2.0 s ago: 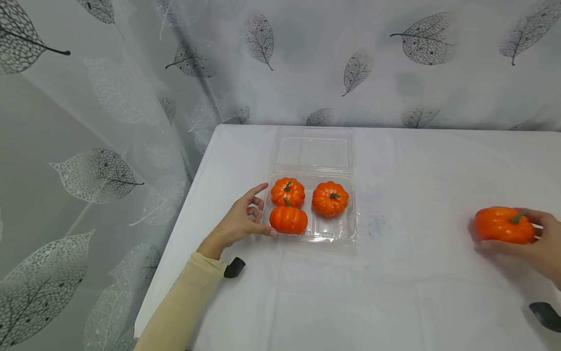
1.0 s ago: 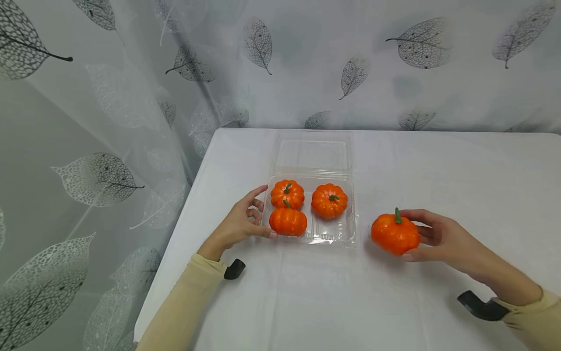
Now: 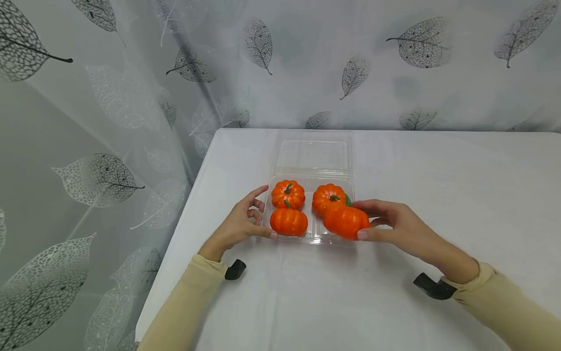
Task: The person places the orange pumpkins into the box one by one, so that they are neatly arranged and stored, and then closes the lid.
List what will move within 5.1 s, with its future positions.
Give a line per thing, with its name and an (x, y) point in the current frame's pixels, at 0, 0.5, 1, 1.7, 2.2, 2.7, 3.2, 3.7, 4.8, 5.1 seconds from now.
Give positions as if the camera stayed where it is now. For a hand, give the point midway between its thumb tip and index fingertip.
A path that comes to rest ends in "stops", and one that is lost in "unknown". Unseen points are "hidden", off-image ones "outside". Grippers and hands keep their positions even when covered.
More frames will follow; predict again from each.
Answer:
orange pumpkin: (346, 221) (341, 222) (335, 226) (333, 226) (332, 226) stops
right hand: (358, 218) (352, 219) (345, 224) (343, 223) (342, 231) (342, 231) (345, 228) (348, 227) (342, 225) (342, 225)

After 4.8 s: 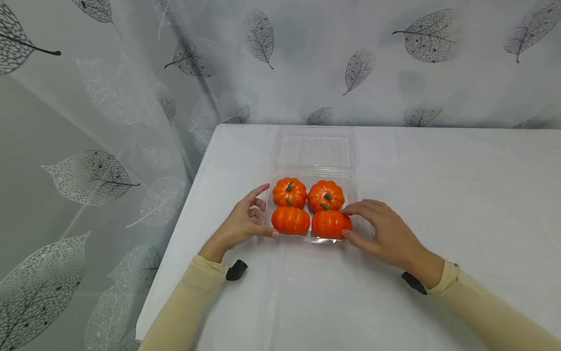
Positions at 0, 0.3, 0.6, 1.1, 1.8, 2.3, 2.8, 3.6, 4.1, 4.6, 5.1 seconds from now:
left hand: (276, 209) (276, 208) (275, 205) (266, 170) (240, 101) (237, 104) (243, 130) (249, 138) (248, 131) (237, 120) (226, 126)
right hand: (346, 225) (346, 225) (347, 223) (357, 205) (366, 133) (384, 105) (390, 123) (375, 137) (379, 129) (389, 118) (394, 136)

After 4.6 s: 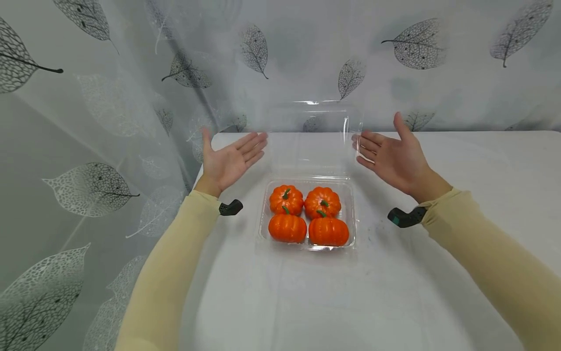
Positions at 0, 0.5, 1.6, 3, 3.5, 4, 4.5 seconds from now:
left hand: (234, 129) (223, 135) (255, 218) (261, 227) stops
right hand: (380, 124) (384, 141) (358, 213) (352, 255) (353, 256) (354, 254) (354, 250)

